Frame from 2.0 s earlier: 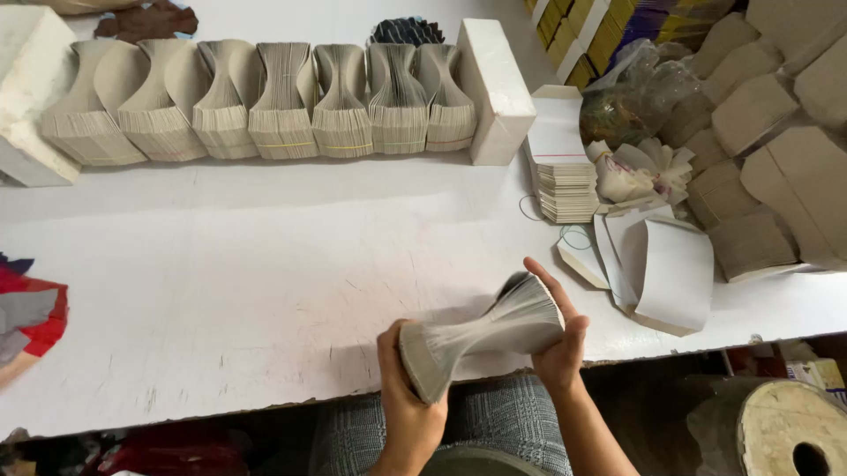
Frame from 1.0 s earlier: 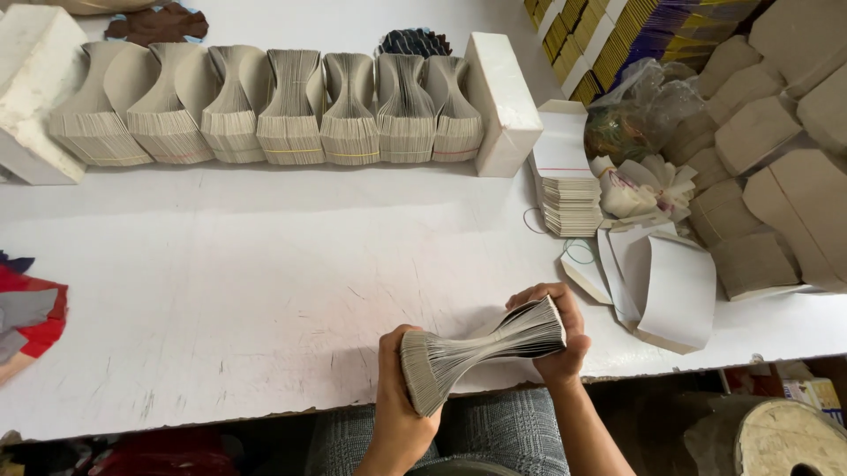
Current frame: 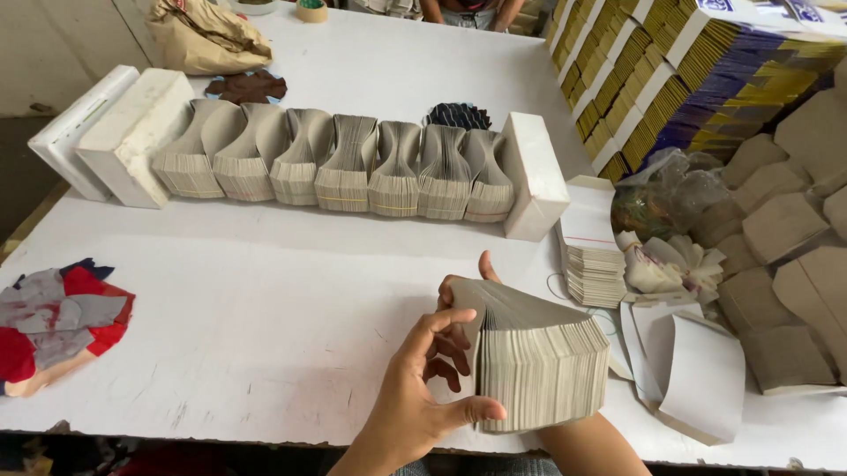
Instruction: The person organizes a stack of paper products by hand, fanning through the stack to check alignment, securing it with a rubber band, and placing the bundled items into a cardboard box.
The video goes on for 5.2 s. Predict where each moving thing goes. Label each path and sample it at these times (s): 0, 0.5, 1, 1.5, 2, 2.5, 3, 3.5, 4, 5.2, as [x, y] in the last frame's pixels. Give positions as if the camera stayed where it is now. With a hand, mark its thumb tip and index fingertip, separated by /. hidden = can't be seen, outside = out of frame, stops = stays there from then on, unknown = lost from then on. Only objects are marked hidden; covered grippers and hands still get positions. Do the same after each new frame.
left hand: [498, 415]/[472, 318] [519, 415]/[483, 309] [512, 408]/[474, 309] [483, 383]/[484, 373] [513, 423]/[466, 393] [509, 419]/[464, 394] [511, 420]/[465, 395] [468, 386]/[478, 359] [526, 431]/[480, 386] [514, 416]/[470, 391]
right hand: [497, 263]/[455, 295] [503, 260]/[460, 304] [502, 268]/[465, 310] [498, 267]/[456, 300] [502, 271]/[470, 306] [484, 308]/[457, 306] [494, 297]/[460, 315] [503, 308]/[468, 298] [500, 267]/[469, 318] [501, 277]/[463, 312]

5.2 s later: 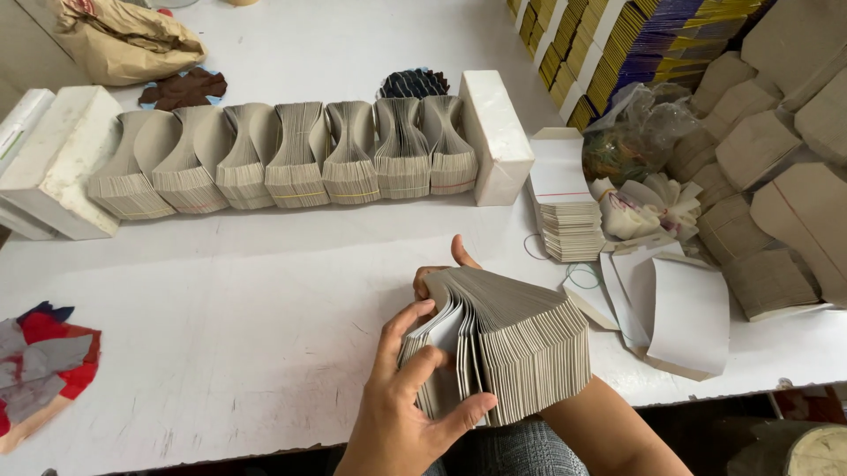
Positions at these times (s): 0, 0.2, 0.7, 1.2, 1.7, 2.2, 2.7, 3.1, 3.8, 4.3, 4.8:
left hand: [490, 402]/[447, 380] [487, 401]/[447, 375] [503, 408]/[453, 357] [498, 418]/[446, 378] [497, 412]/[447, 377] [480, 391]/[448, 336] [504, 420]/[444, 382] [501, 417]/[445, 379] [465, 386]/[461, 354] [503, 410]/[453, 375] [501, 410]/[452, 375]
right hand: [465, 256]/[432, 299] [464, 268]/[430, 293] [462, 254]/[437, 303] [468, 256]/[434, 296] [467, 253]/[431, 294] [470, 249]/[436, 292] [462, 241]/[435, 300] [468, 243]/[439, 296] [463, 241]/[438, 293] stops

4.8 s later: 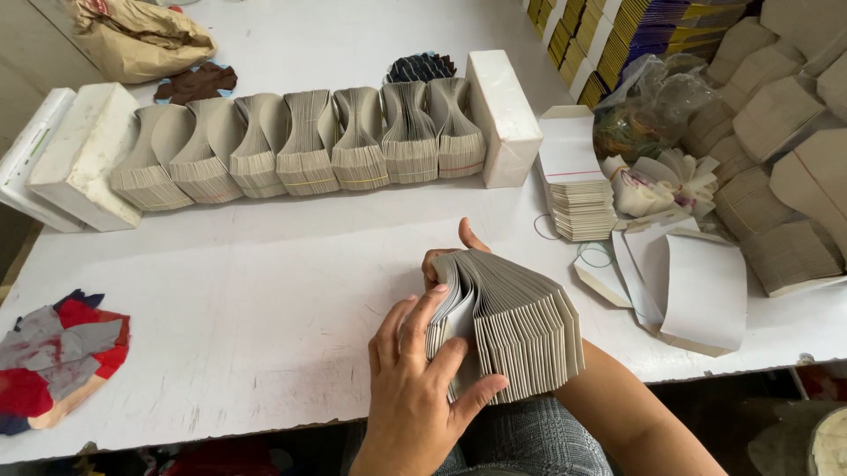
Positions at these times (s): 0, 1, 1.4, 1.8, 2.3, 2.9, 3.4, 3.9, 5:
left hand: [505, 387]/[457, 355] [504, 382]/[460, 358] [503, 385]/[459, 354] [499, 380]/[460, 354] [495, 376]/[465, 356] [507, 387]/[461, 360] [497, 375]/[462, 341] [528, 397]/[467, 367] [522, 383]/[462, 363]

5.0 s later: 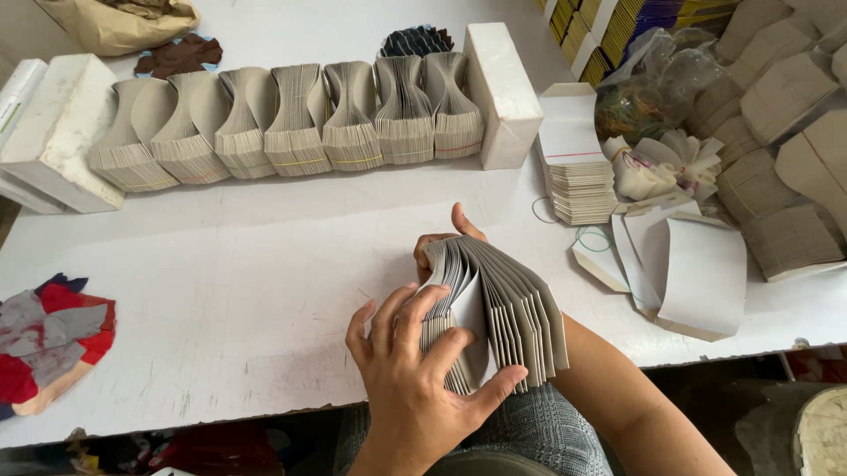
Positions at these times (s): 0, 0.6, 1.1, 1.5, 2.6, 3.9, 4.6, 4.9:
stack of grey die-cut paper blanks: [487, 309] [480, 306] [464, 307] [459, 307] [434, 319] [457, 341] [456, 335] [449, 331]
green rubber band: hidden hidden hidden hidden hidden hidden [698, 43] [681, 36]
left hand: [523, 371]/[462, 351] [480, 355]/[467, 310] [521, 375]/[469, 355] [518, 374]/[467, 354] [420, 355]/[350, 290] [424, 361]/[390, 306] [422, 355]/[389, 301] [417, 356]/[387, 295]
right hand: [460, 205]/[431, 264] [462, 204]/[429, 262] [461, 201]/[426, 259] [463, 201]/[428, 257] [520, 274]/[483, 264] [682, 87]/[681, 83] [690, 64]/[696, 66] [718, 25]/[714, 31]

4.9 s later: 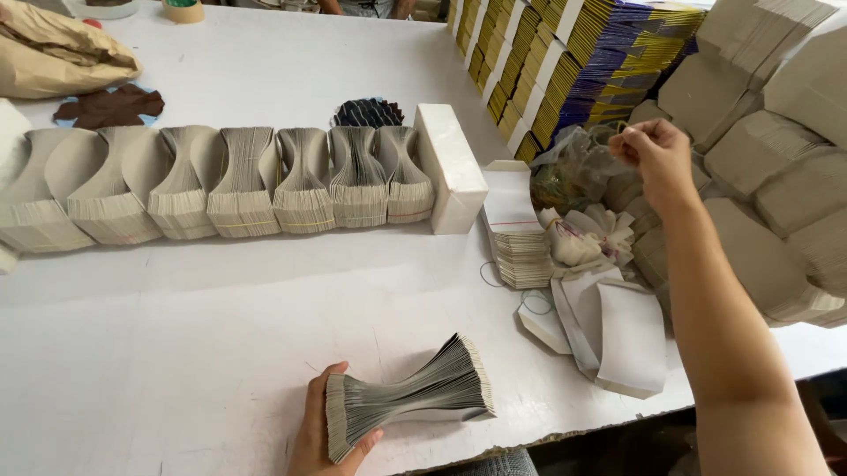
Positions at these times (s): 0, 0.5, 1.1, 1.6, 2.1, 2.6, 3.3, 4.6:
stack of grey die-cut paper blanks: [410, 398] [404, 396] [384, 397] [375, 395] [409, 395] [410, 398] [393, 394] [407, 380]
yellow rubber band: [622, 130] hidden hidden hidden [393, 350] [400, 362] hidden [403, 349]
green rubber band: [602, 135] [434, 258] stops
left hand: [378, 428]/[345, 362] [376, 429]/[339, 362] [379, 425]/[327, 348] [380, 426]/[339, 361] [376, 432]/[337, 369] [381, 433]/[320, 362] [250, 470]/[259, 371] [383, 420]/[312, 351]
right hand: [628, 130]/[626, 133] [491, 253]/[489, 251] [378, 452]/[352, 352] [360, 440]/[344, 366] [472, 423]/[440, 348] [436, 417]/[462, 323] outside/[329, 386] [439, 399]/[463, 333]

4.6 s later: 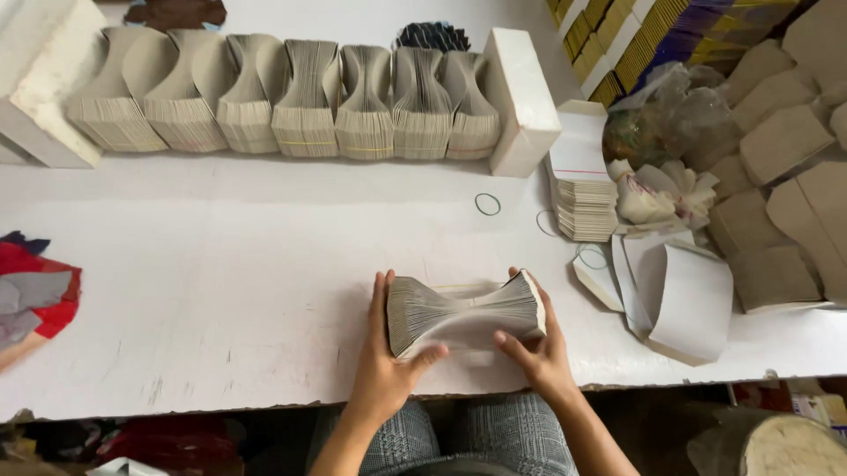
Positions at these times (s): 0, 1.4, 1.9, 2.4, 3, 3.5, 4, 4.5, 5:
stack of grey die-cut paper blanks: [466, 316] [442, 315] [393, 266] [124, 53] [68, 32] [24, 23] hidden hidden hidden
yellow rubber band: [466, 286] [445, 297] hidden hidden hidden hidden hidden hidden hidden
left hand: [444, 349]/[377, 276] [414, 331]/[405, 293] [309, 428]/[319, 336] [228, 370]/[225, 353] [278, 338]/[280, 325] [228, 348]/[232, 335] outside outside outside
right hand: [496, 338]/[525, 279] [467, 335]/[478, 313] [408, 263]/[405, 229] [109, 8]/[111, 9] outside [255, 112]/[269, 91] [298, 412]/[311, 407] [358, 432]/[360, 423] [395, 377]/[400, 369]

